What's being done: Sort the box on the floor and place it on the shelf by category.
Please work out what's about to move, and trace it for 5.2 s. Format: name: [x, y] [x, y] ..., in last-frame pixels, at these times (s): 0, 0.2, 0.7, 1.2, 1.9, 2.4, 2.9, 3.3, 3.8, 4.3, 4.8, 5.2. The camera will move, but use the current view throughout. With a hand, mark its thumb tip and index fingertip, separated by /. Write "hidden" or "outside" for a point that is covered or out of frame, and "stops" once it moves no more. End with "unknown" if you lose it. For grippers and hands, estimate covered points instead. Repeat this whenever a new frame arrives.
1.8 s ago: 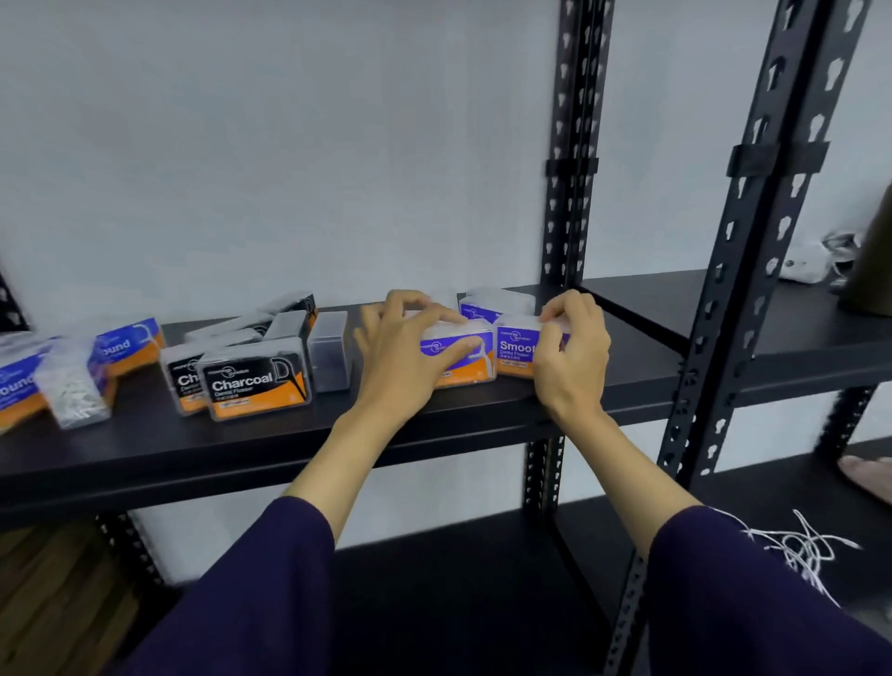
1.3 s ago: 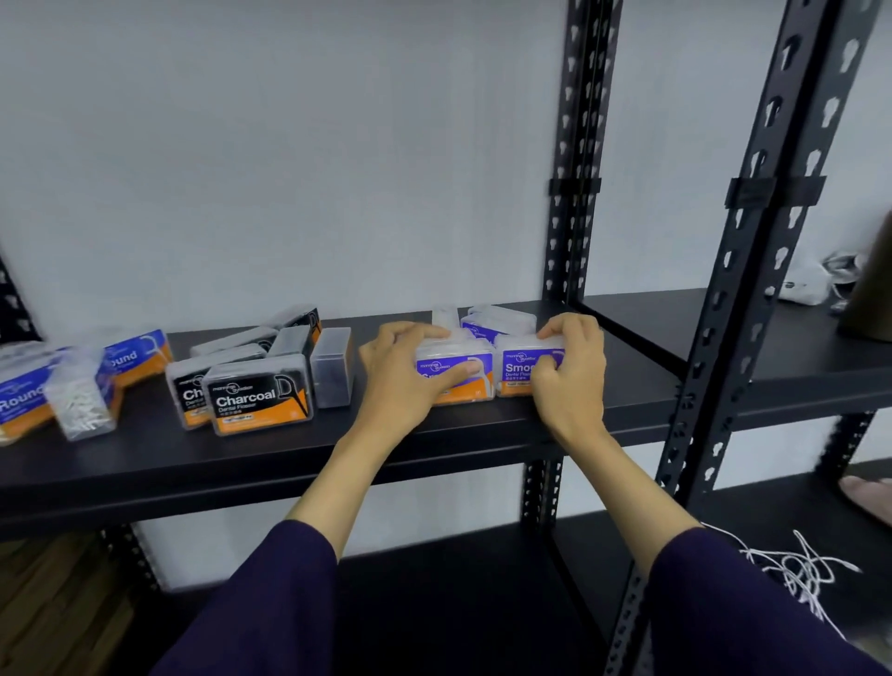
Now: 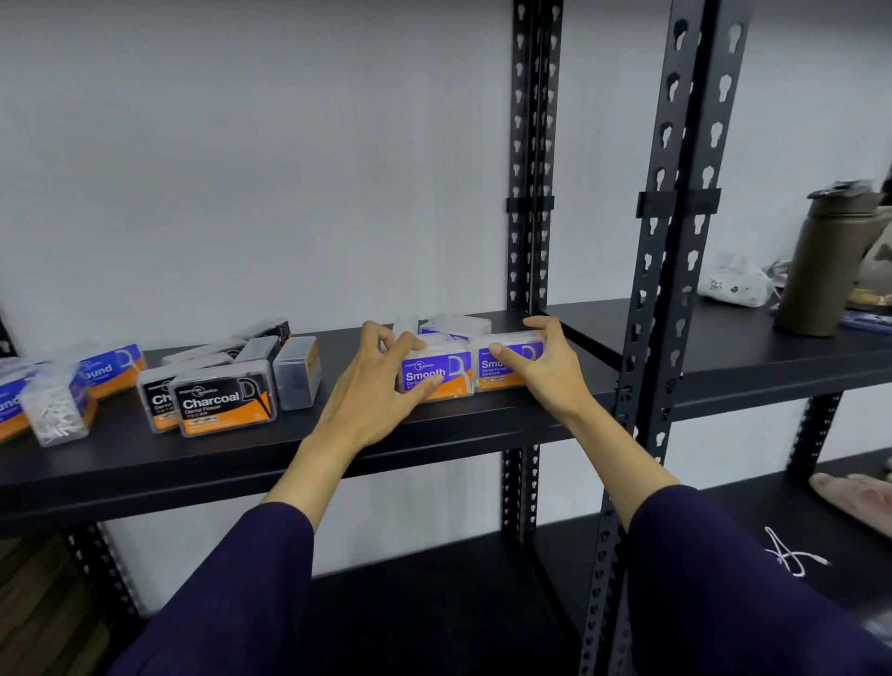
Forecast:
purple Smooth floss box: hidden hidden [411, 343] [411, 343] [411, 343] [411, 343] [413, 355] [414, 350] [425, 341] [444, 349] stops
purple Smooth floss box: [457, 329] [457, 329] [457, 329] [457, 329] [457, 329] [457, 329] [458, 334] [455, 337] [491, 326] [515, 344] stops
left hand: [437, 376]/[419, 339] [436, 374]/[421, 340] [436, 376]/[430, 338] [443, 384]/[440, 338] [443, 379]/[432, 320] [423, 340]/[418, 317] [422, 331]/[429, 325] [421, 338]/[425, 321] [430, 327]/[425, 318] [462, 335]/[457, 341] [486, 378]/[465, 332] [471, 366]/[443, 321]
right hand: [496, 342]/[525, 317] [494, 351]/[517, 326] [508, 341]/[523, 321] [510, 334]/[526, 324] [515, 334]/[528, 323] [516, 331]/[524, 317] [455, 325]/[454, 312] [447, 322]/[445, 311] [483, 316]/[484, 297] [511, 331]/[496, 335] [503, 373]/[486, 325] [499, 358]/[525, 301]

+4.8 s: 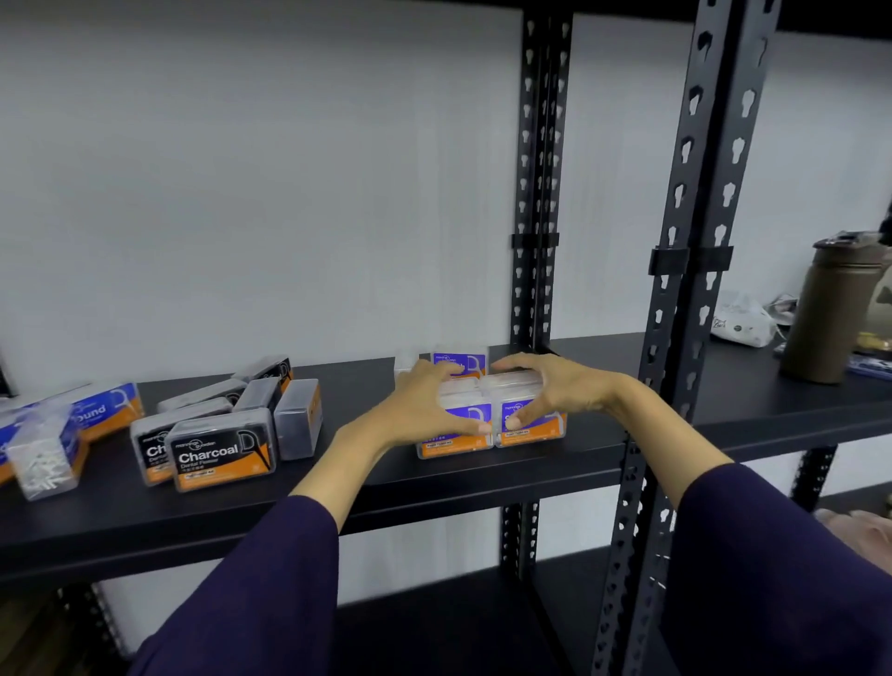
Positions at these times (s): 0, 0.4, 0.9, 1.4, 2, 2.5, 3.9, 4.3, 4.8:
purple Smooth floss box: [407, 367] [407, 367] [407, 367] [412, 371] [446, 382] stops
purple Smooth floss box: [459, 362] [459, 362] [459, 362] [456, 366] [509, 365] [507, 372] stops
left hand: [494, 432]/[470, 378] [478, 419]/[450, 370] [419, 343]/[408, 328] [415, 359]/[402, 353] [434, 369]/[446, 368] [435, 364]/[434, 366] [428, 377]/[412, 349] [252, 390]/[269, 383] [226, 447]/[216, 412]
right hand: [510, 425]/[492, 371] [506, 408]/[532, 347] [487, 335]/[484, 323] [456, 353]/[466, 355] [513, 355]/[500, 353] [522, 360]/[517, 359] [520, 368]/[515, 358] [358, 375]/[347, 360] [273, 428]/[262, 409]

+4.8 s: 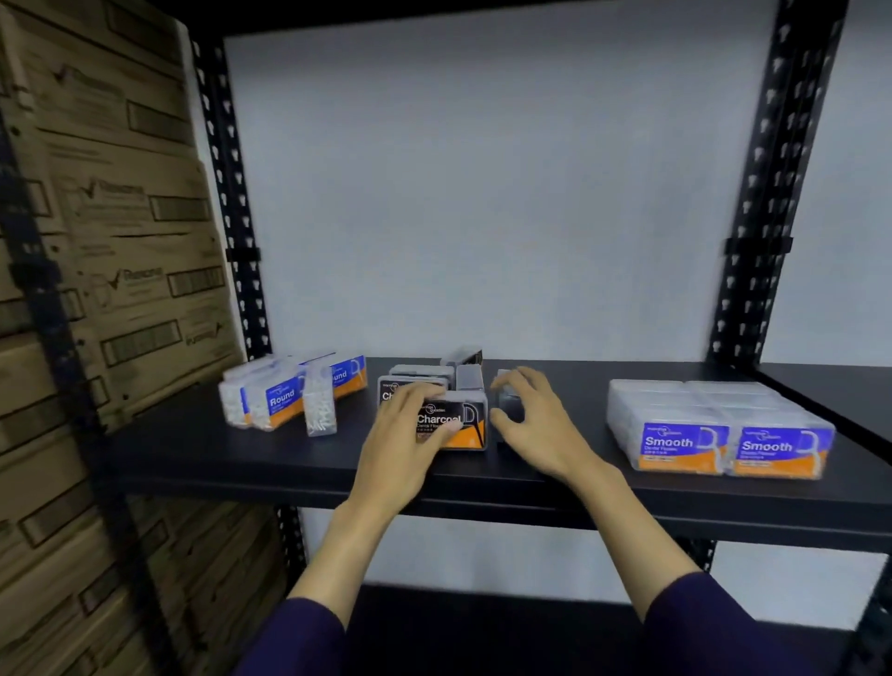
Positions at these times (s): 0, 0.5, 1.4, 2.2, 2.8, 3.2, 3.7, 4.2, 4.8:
black Charcoal floss box: [509, 401] [527, 426] stops
black Charcoal floss box: [470, 379] [470, 379] [470, 379] [515, 385] [525, 401] stops
black Charcoal floss box: [422, 371] [422, 371] hidden hidden [501, 381] [525, 391] stops
black Charcoal floss box: [404, 392] [404, 392] [404, 392] hidden hidden hidden [417, 393] [442, 400] [447, 396]
left hand: [456, 421]/[447, 390] [440, 426]/[446, 395] [454, 361]/[484, 359] [516, 388]/[537, 375] [518, 384]/[523, 359] [532, 380]/[546, 369] [421, 373]/[426, 377] [423, 374]/[445, 376] [442, 372]/[460, 376]
right hand: [491, 412]/[483, 393] [529, 397]/[530, 378] [527, 396]/[525, 380] [550, 386]/[551, 373] [542, 392]/[554, 369] [504, 412]/[555, 355] [505, 417]/[539, 365] [502, 422]/[536, 366] [503, 421]/[526, 378]

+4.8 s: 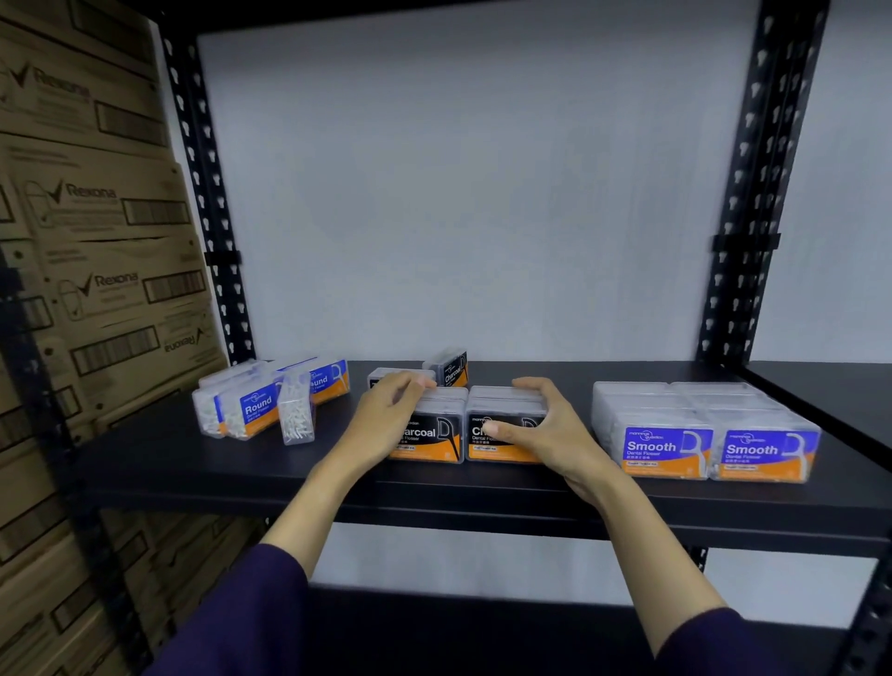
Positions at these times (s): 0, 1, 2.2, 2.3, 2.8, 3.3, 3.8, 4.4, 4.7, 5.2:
black Charcoal floss box: [397, 378] [404, 382] [499, 381] stops
black Charcoal floss box: [447, 369] [447, 369] [445, 373] [437, 371] [430, 382] stops
left hand: [421, 377]/[440, 380] [388, 388]/[403, 371] [445, 366]/[438, 345] [431, 359]/[431, 345] [433, 370]/[446, 374] [425, 374]/[426, 363] [432, 441]/[426, 391] [347, 367]/[359, 351] [225, 387]/[239, 365] [242, 407]/[243, 382]
right hand: [482, 426]/[508, 381] [488, 429]/[512, 371] [486, 425]/[510, 381] [486, 425]/[506, 383] [484, 426]/[503, 383] [488, 426]/[524, 374] [480, 426]/[529, 371] [470, 375]/[465, 350] [316, 379]/[308, 360] [266, 405]/[285, 378]

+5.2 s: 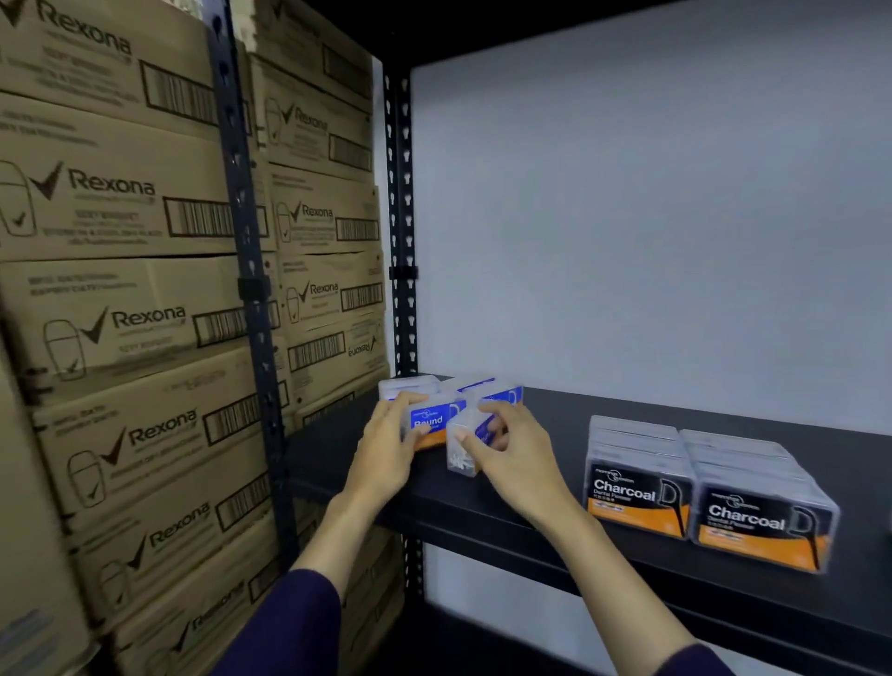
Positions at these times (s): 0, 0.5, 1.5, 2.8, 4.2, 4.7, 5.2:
blue Round floss box: [433, 421] [413, 424] [408, 434] stops
blue Round floss box: [470, 386] [470, 386] [470, 386] [470, 386] [480, 387] [493, 400] [493, 400]
blue Round floss box: [406, 393] [406, 393] hidden [414, 396] [425, 404] stops
left hand: [426, 424]/[428, 399] [396, 423]/[408, 407] [448, 360]/[460, 359] [428, 391]/[435, 385] [477, 382]/[478, 362] [467, 369]/[483, 374] [428, 386]/[442, 383]
right hand: [459, 430]/[475, 402] [451, 446]/[489, 404] [465, 454]/[490, 412] [466, 457]/[512, 405] [466, 455]/[528, 399] [457, 458]/[497, 412] [459, 457]/[495, 410]

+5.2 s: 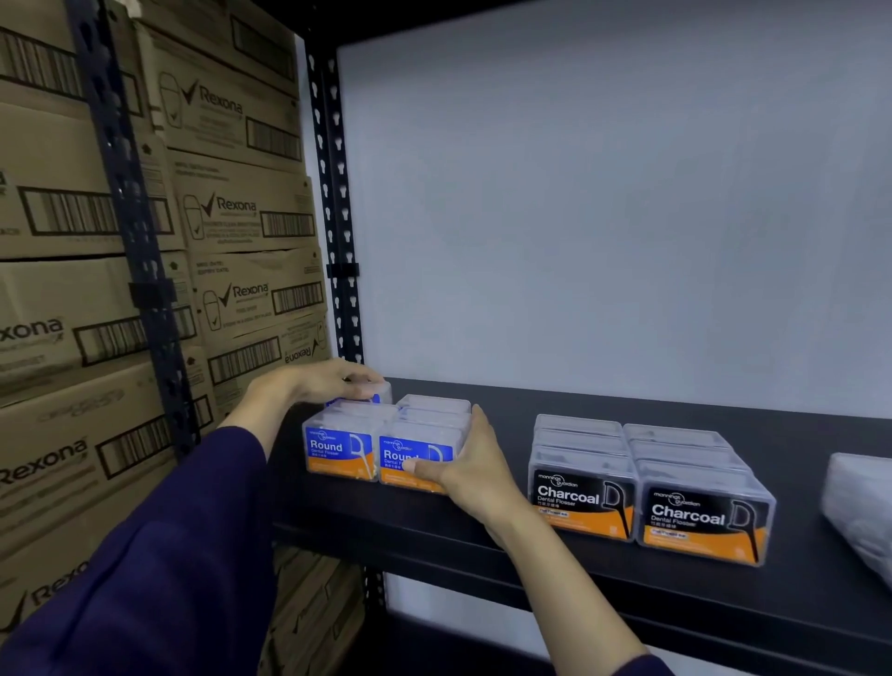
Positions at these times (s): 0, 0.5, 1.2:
left hand: [369, 392]/[385, 388] [330, 370]/[350, 380] [358, 454]/[354, 393]
right hand: [399, 470]/[439, 414] [381, 461]/[458, 399] [386, 458]/[459, 400]

